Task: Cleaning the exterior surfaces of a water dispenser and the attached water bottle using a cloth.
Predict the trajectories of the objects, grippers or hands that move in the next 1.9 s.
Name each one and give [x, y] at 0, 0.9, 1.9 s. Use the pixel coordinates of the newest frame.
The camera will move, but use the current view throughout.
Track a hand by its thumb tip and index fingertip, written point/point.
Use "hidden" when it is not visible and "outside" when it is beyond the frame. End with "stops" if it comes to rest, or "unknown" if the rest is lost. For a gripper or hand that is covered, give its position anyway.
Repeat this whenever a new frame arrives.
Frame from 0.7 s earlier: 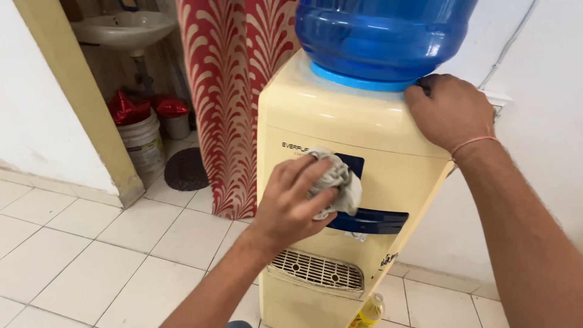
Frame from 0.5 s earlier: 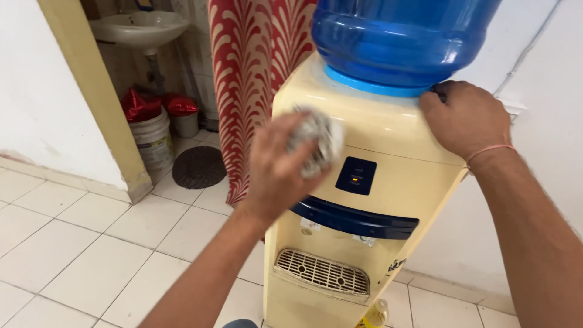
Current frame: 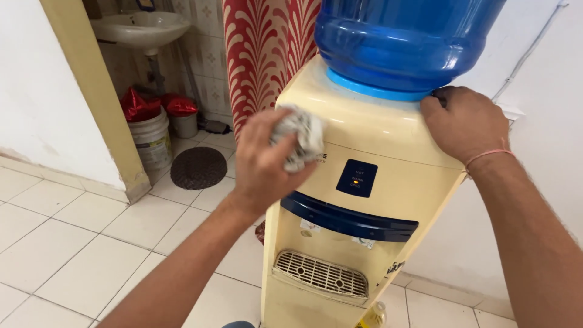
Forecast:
crumpled grey-white cloth: [299, 138] [274, 84] [373, 213]
left hand: [317, 157]/[303, 138] [301, 98]/[274, 75] [397, 241]/[399, 229]

